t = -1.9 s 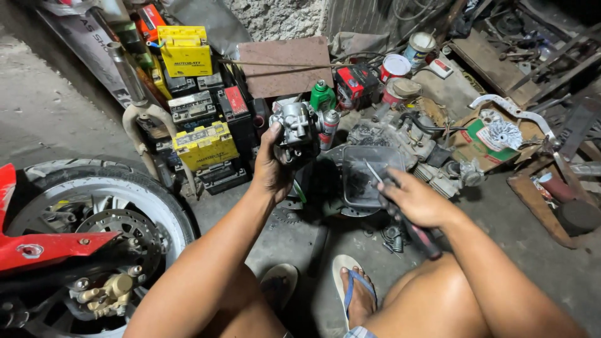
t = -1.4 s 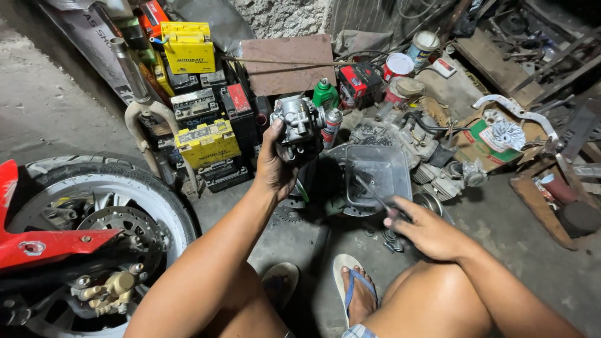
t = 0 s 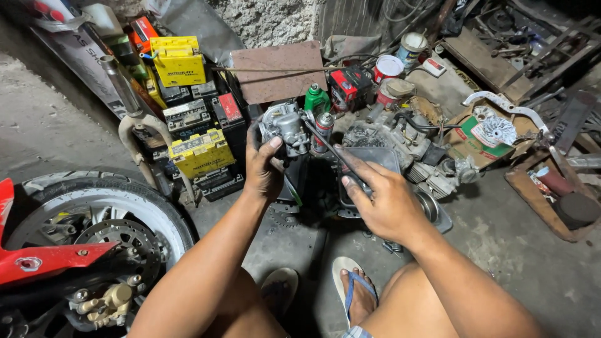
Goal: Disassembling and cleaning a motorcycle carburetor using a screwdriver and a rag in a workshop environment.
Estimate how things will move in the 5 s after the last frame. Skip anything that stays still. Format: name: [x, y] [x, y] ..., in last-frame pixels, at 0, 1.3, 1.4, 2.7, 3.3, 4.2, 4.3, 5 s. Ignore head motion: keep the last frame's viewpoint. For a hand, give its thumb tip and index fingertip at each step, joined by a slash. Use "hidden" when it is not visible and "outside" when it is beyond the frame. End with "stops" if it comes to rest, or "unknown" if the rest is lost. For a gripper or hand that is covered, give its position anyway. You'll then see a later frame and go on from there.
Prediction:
silver motorcycle carburetor: [285, 130] [279, 133] [278, 132] [279, 132] [298, 147] [308, 156] [306, 153] [273, 128]
screwdriver with black and red handle: [346, 167] [353, 178] [350, 181] [355, 173] [319, 180] [372, 194] [369, 195] hidden
left hand: [277, 137]/[262, 116] [303, 166]/[233, 98] [301, 166]/[232, 100] [304, 164]/[245, 103] [319, 181]/[266, 110] [330, 189]/[280, 123] [323, 181]/[278, 122] [296, 152]/[232, 106]
right hand: [349, 182]/[335, 153] [352, 186]/[339, 163] [359, 182]/[344, 161] [347, 176]/[337, 159] [355, 182]/[345, 179] [355, 217]/[362, 194] [374, 233]/[380, 202] [372, 144]/[376, 150]

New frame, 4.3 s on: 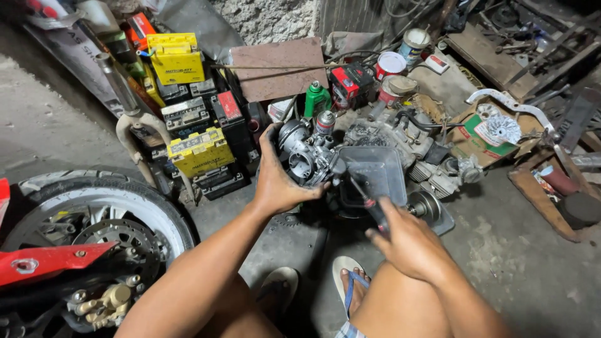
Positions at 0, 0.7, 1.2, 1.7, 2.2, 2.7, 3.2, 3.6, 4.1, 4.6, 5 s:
silver motorcycle carburetor: [306, 154] [272, 129] [262, 136] [270, 131] [285, 125] [306, 126] [308, 125] [308, 125] [306, 116] stops
screwdriver with black and red handle: [373, 207] hidden hidden hidden [358, 178] [355, 158] [348, 154] [348, 154] [348, 154] hidden hidden
left hand: [324, 183]/[278, 123] [296, 154]/[231, 106] [289, 162]/[218, 110] [290, 145]/[236, 113] [278, 121]/[257, 123] [302, 120]/[276, 119] [303, 115]/[283, 122] [297, 116]/[290, 124] [296, 111]/[281, 128] [299, 119]/[279, 133] [297, 117]/[279, 134]
right hand: [375, 235]/[381, 204] [373, 146]/[377, 151] [375, 167]/[375, 157] [366, 170]/[363, 165] [375, 166]/[385, 153] [375, 166]/[381, 155] [351, 176]/[351, 176] [349, 177]/[352, 177] [352, 134]/[350, 128] [320, 123]/[317, 120] [313, 122]/[310, 120]

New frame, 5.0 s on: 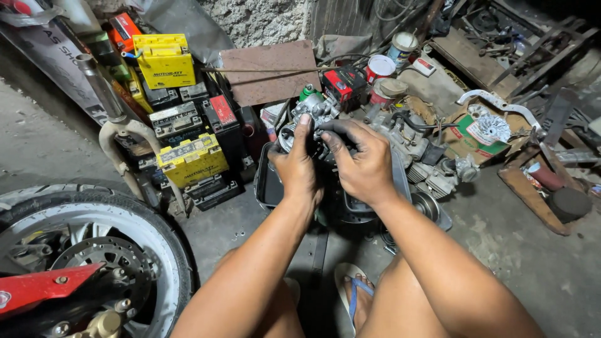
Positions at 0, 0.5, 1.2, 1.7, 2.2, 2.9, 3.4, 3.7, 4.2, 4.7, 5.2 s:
silver motorcycle carburetor: [310, 119] [305, 117] [303, 121] [299, 120] [302, 123] [304, 124] [298, 124] stops
screwdriver with black and red handle: hidden hidden [369, 181] [381, 129] [366, 152] [368, 154] [376, 150] [393, 149] [393, 134] [398, 143] [401, 145]
left hand: [302, 122]/[279, 140] [296, 121]/[279, 144] [291, 113]/[288, 128] [291, 116]/[274, 136] [295, 119]/[271, 132] [304, 119]/[276, 130] [312, 125]/[269, 121] [319, 130]/[271, 120] [315, 127]/[269, 126] [315, 131]/[269, 123] [316, 132]/[267, 119]
right hand: [325, 131]/[322, 128] [317, 136]/[313, 131] [361, 187]/[380, 180] [385, 149]/[388, 124] [381, 167]/[371, 147] [384, 167]/[371, 149] [407, 175]/[377, 143] [411, 154]/[401, 134] [416, 112]/[422, 108] [433, 127]/[428, 127] [432, 155]/[434, 116]

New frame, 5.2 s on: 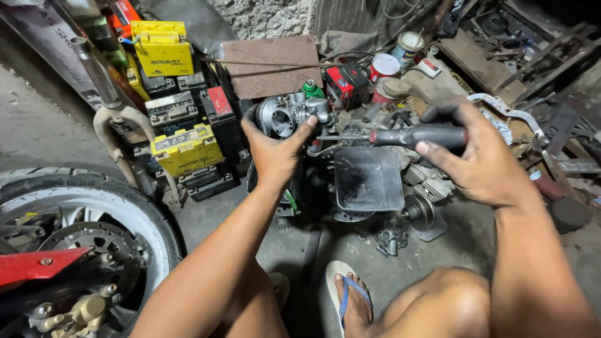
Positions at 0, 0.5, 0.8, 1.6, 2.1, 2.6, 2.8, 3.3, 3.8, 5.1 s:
silver motorcycle carburetor: [293, 115] [295, 119] [294, 117] [261, 107] [270, 110] [274, 108] [274, 111] [274, 111] [291, 129] [270, 151]
screwdriver with black and red handle: [390, 137] [389, 143] [387, 147] [328, 170] [321, 189] [336, 162] [368, 159] [379, 164] hidden hidden
left hand: [310, 123]/[262, 109] [310, 125]/[267, 113] [309, 124]/[264, 110] [238, 92]/[248, 105] [253, 96]/[248, 111] [258, 96]/[252, 110] [258, 99]/[251, 112] [260, 99]/[249, 113] [283, 115]/[257, 121] [265, 163]/[244, 143]
right hand: [424, 152]/[428, 112] [419, 154]/[422, 123] [414, 151]/[411, 144] [324, 181]/[333, 164] [314, 194]/[325, 185] [328, 176]/[343, 136] [357, 168]/[374, 132] [368, 186]/[381, 152] [305, 168]/[311, 91] [303, 162]/[300, 126]

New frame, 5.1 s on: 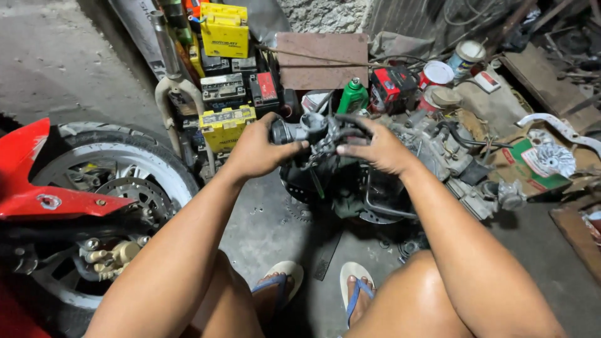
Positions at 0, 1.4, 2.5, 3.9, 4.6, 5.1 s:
silver motorcycle carburetor: [308, 136] [293, 143] [299, 148] [290, 123] [297, 149] [297, 156]
dirty green-handled toothbrush: [316, 181] [335, 139] [345, 135] [342, 118] [337, 137] [336, 140]
left hand: [303, 145]/[286, 125] [298, 159]/[278, 127] [303, 162]/[287, 131] [297, 135]/[275, 106] [294, 161]/[290, 133] [297, 167]/[292, 141]
right hand: [338, 151]/[339, 118] [352, 143]/[357, 134] [364, 138]/[370, 125] [366, 129]/[376, 120] [352, 141]/[363, 126] [353, 140]/[364, 125]

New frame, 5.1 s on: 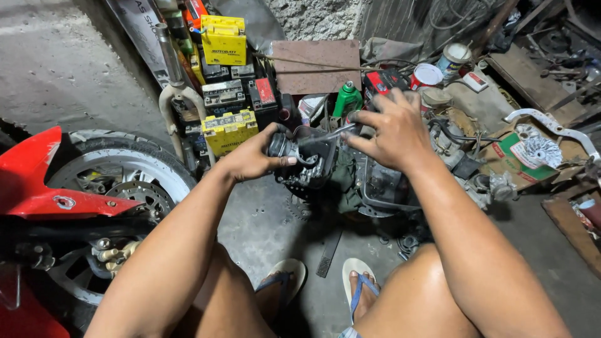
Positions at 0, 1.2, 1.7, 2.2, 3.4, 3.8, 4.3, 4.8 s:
silver motorcycle carburetor: [295, 154] [290, 126] [285, 121] [274, 120] [282, 114] [278, 114] [268, 112] [268, 117]
dirty green-handled toothbrush: [331, 135] [333, 121] [331, 124] [357, 158] [323, 119] [319, 118] [342, 167] [351, 137]
left hand: [294, 164]/[289, 140] [295, 141]/[277, 110] [287, 136]/[271, 105] [281, 122]/[259, 107] [293, 114]/[264, 101] [288, 111]/[258, 100] [266, 97]/[248, 103] [255, 98]/[248, 107]
right hand: [347, 135]/[357, 121] [354, 127]/[355, 117] [356, 137]/[365, 134] [360, 167]/[361, 160] [339, 144]/[338, 140] [336, 145]/[335, 138] [354, 175]/[355, 165] [364, 149]/[361, 138]

